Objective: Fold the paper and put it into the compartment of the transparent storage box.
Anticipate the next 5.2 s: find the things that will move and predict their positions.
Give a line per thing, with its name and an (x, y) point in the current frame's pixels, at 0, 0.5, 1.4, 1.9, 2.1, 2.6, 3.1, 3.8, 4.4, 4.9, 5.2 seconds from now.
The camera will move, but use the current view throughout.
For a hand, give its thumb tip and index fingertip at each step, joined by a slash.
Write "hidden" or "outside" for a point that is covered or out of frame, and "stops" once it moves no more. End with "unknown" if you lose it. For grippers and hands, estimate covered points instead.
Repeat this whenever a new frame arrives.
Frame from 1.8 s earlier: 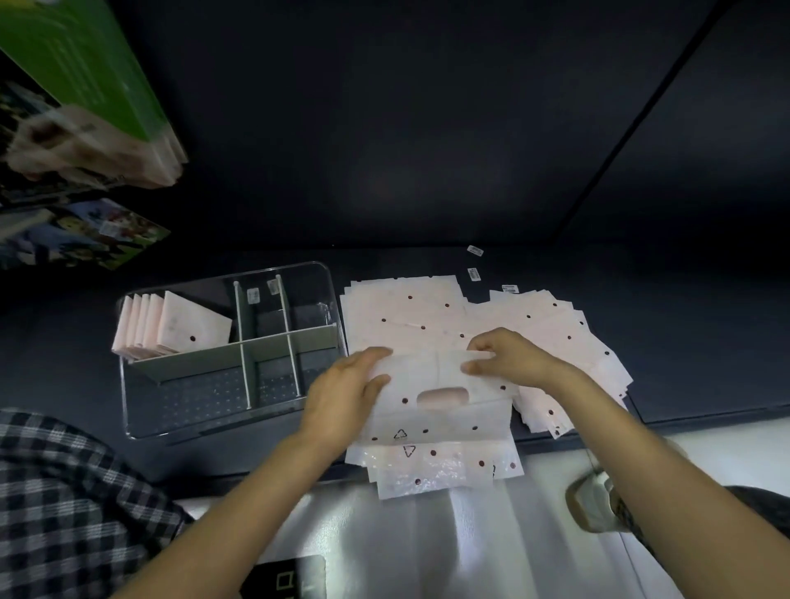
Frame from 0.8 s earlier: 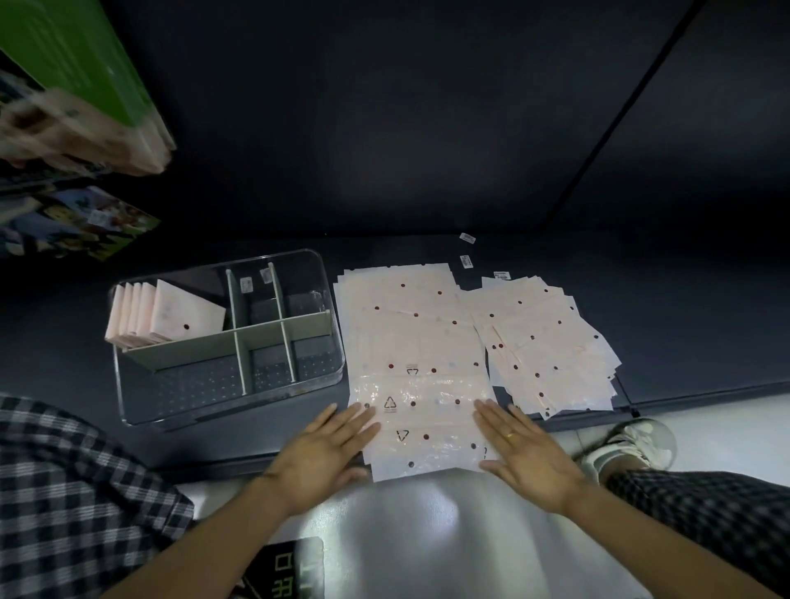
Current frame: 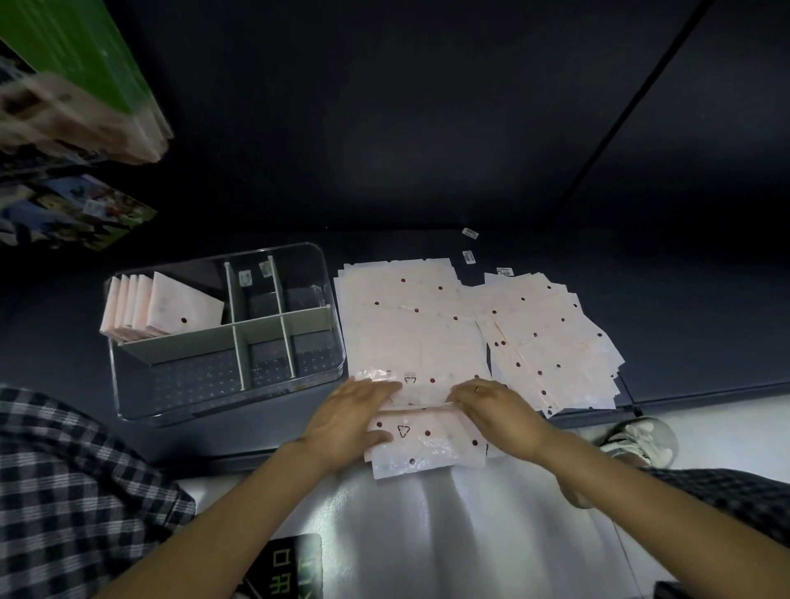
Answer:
pink dotted sheet: (420, 393) (431, 367) (425, 367) (427, 369) (429, 368) (429, 420) (422, 396) (421, 389) (422, 386) (424, 389) (399, 389)
left hand: (393, 427)/(399, 379) (406, 395)/(410, 358) (424, 412)/(429, 370) (410, 410)/(410, 393) (406, 407)/(403, 383) (414, 420)/(410, 419) (403, 420)/(400, 382) (408, 465)/(423, 411) (390, 454)/(397, 414) (387, 452)/(394, 410) (378, 399)/(386, 349)
right hand: (463, 410)/(448, 400) (451, 339)/(447, 349) (413, 370)/(414, 342) (471, 390)/(467, 352) (500, 403)/(479, 382) (425, 432)/(422, 411) (435, 395)/(460, 411) (437, 395)/(435, 393) (430, 443)/(432, 427) (455, 451)/(433, 415) (431, 372)/(413, 363)

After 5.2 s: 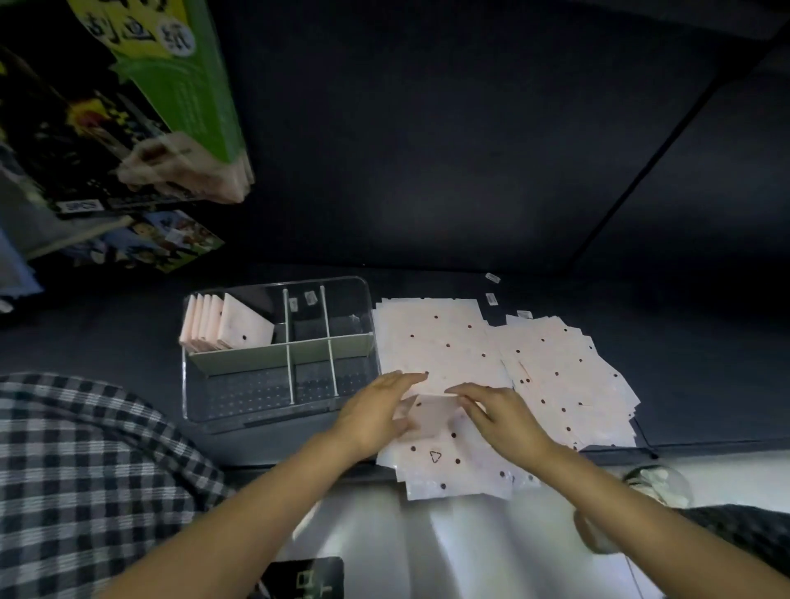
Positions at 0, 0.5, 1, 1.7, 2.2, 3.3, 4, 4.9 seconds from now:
pink dotted sheet: (432, 413) (310, 314) (262, 309) (246, 323) (254, 323) stops
pink dotted sheet: hidden hidden hidden hidden (444, 433) (467, 393) (458, 377) (451, 384)
left hand: (415, 420)/(423, 374) (263, 321)/(269, 306) (228, 326)/(229, 329) (222, 324)/(231, 318) (374, 389)/(383, 372) (436, 371)/(430, 394) (434, 416)/(443, 385) (408, 436)/(413, 401)
right hand: (464, 398)/(448, 389) (322, 302)/(326, 311) (260, 296)/(269, 296) (246, 324)/(242, 335) (454, 475)/(461, 414) (496, 396)/(485, 396) (464, 341)/(468, 324) (477, 440)/(479, 417)

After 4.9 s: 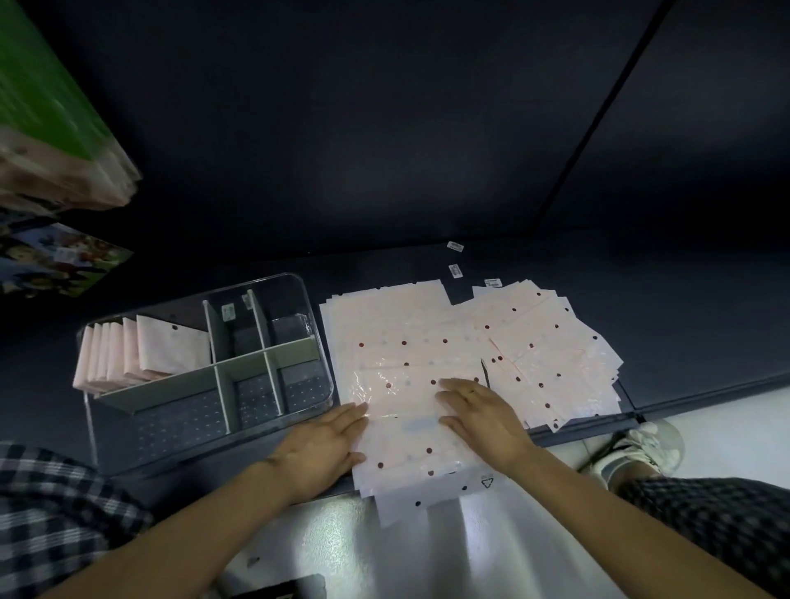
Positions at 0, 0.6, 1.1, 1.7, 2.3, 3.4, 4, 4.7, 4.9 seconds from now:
pink dotted sheet: (413, 377) (413, 387) (412, 382) (420, 387) (423, 418) (408, 397) (404, 399) (387, 389) (326, 354)
left hand: (368, 446)/(373, 403) (415, 467)/(429, 446) (393, 434)/(402, 386) (403, 446)/(416, 400) (417, 445)/(418, 402) (408, 441)/(407, 398) (393, 466)/(402, 420) (355, 398)/(358, 393) (280, 371)/(285, 374)
right hand: (449, 434)/(448, 409) (452, 379)/(436, 375) (437, 350)/(425, 337) (461, 406)/(461, 365) (439, 447)/(441, 440) (422, 391)/(446, 404) (432, 451)/(420, 421) (419, 367)/(402, 360) (351, 343)/(333, 336)

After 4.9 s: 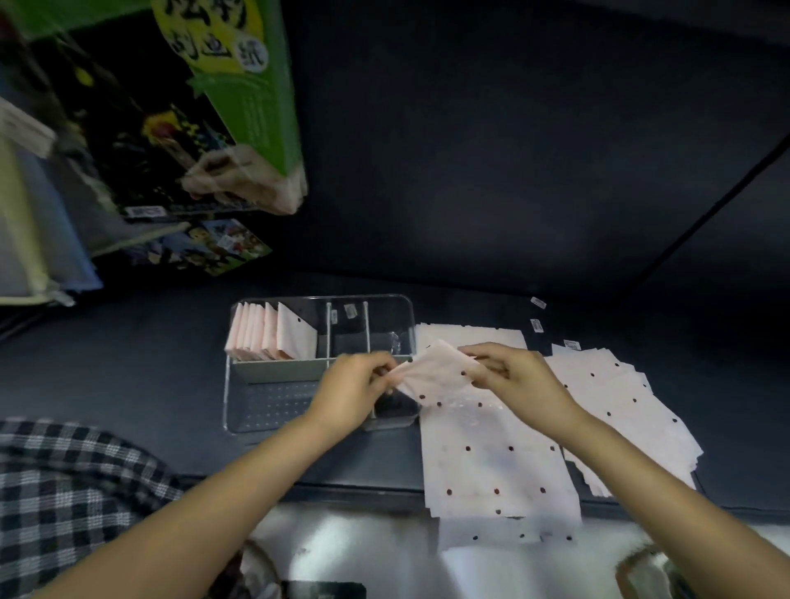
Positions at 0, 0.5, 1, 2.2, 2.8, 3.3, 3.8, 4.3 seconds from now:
pink dotted sheet: (434, 373) (320, 315) (290, 327) (303, 334) stops
pink dotted sheet: hidden hidden hidden (491, 472) (494, 484) (516, 454) (497, 450) (507, 437)
left hand: (396, 378)/(400, 382) (280, 345)/(281, 329) (272, 336)/(279, 321) (430, 532)/(455, 488) (440, 533)/(472, 479) (467, 491)/(488, 429) (467, 461)/(470, 431) (472, 480)/(486, 444)
right hand: (468, 368)/(452, 358) (330, 304)/(337, 311) (280, 320)/(288, 341) (542, 541)/(538, 513) (541, 500)/(538, 504) (527, 429)/(526, 442) (521, 484)/(515, 450) (532, 402)/(530, 401)

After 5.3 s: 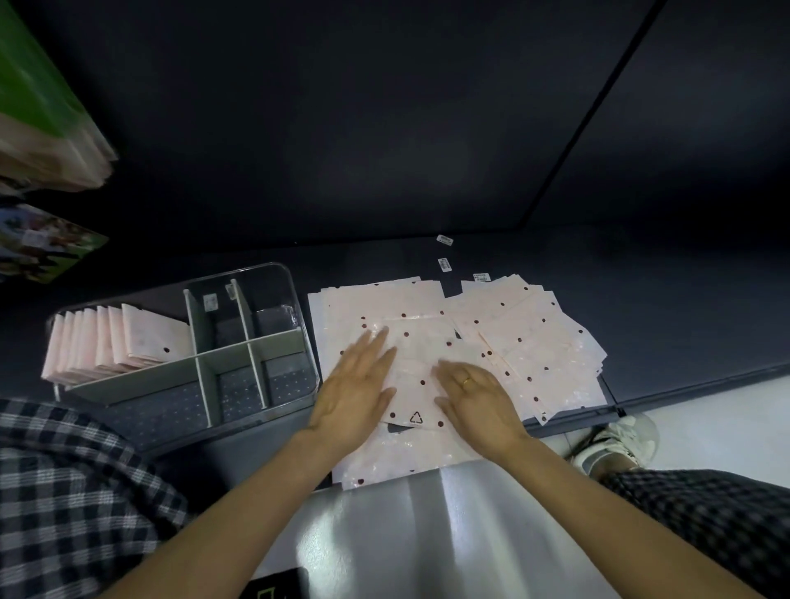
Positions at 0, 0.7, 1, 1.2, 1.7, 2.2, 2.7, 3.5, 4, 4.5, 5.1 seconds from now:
pink dotted sheet: (413, 389) (404, 394) (406, 396) (405, 396) (408, 389) (400, 387) (403, 389) (409, 425) (389, 398) (378, 393) (378, 399)
left hand: (393, 379)/(392, 336) (357, 482)/(361, 436) (358, 447)/(352, 422) (369, 422)/(363, 399) (376, 424)/(381, 396) (391, 431)/(394, 387) (394, 448)/(398, 402) (402, 438)/(405, 416) (371, 425)/(367, 410) (395, 459)/(388, 404) (379, 461)/(380, 422)
right hand: (440, 404)/(439, 368) (449, 466)/(440, 431) (441, 442)/(447, 435) (447, 452)/(435, 432) (455, 399)/(447, 405) (432, 353)/(426, 340) (457, 408)/(451, 379) (418, 441)/(424, 436) (407, 398)/(410, 384) (402, 391)/(406, 378) (414, 444)/(412, 423)

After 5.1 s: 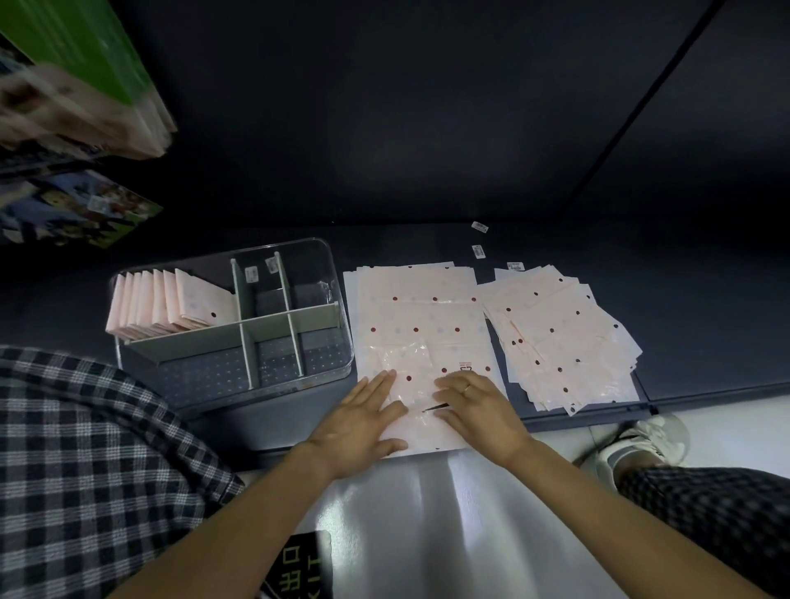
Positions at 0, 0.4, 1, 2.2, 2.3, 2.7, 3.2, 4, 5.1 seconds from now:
pink dotted sheet: (407, 378) (404, 373) (295, 305) (207, 300) stops
pink dotted sheet: hidden hidden (420, 391) (420, 391) (420, 391) (420, 391) (429, 401) (437, 409) (431, 385)
left hand: (407, 436)/(409, 399) (409, 419)/(405, 377) (256, 308)/(256, 311) (184, 311)/(190, 287) (182, 311)/(189, 289) (323, 379)/(333, 357) (371, 469)/(392, 419) (393, 387)/(396, 399) (399, 437)/(416, 400)
right hand: (441, 423)/(440, 403) (454, 404)/(443, 395) (312, 295)/(322, 300) (210, 290)/(207, 316) (235, 289)/(227, 302) (421, 407)/(422, 371) (461, 439)/(456, 425) (460, 398)/(471, 400) (405, 450)/(409, 413)

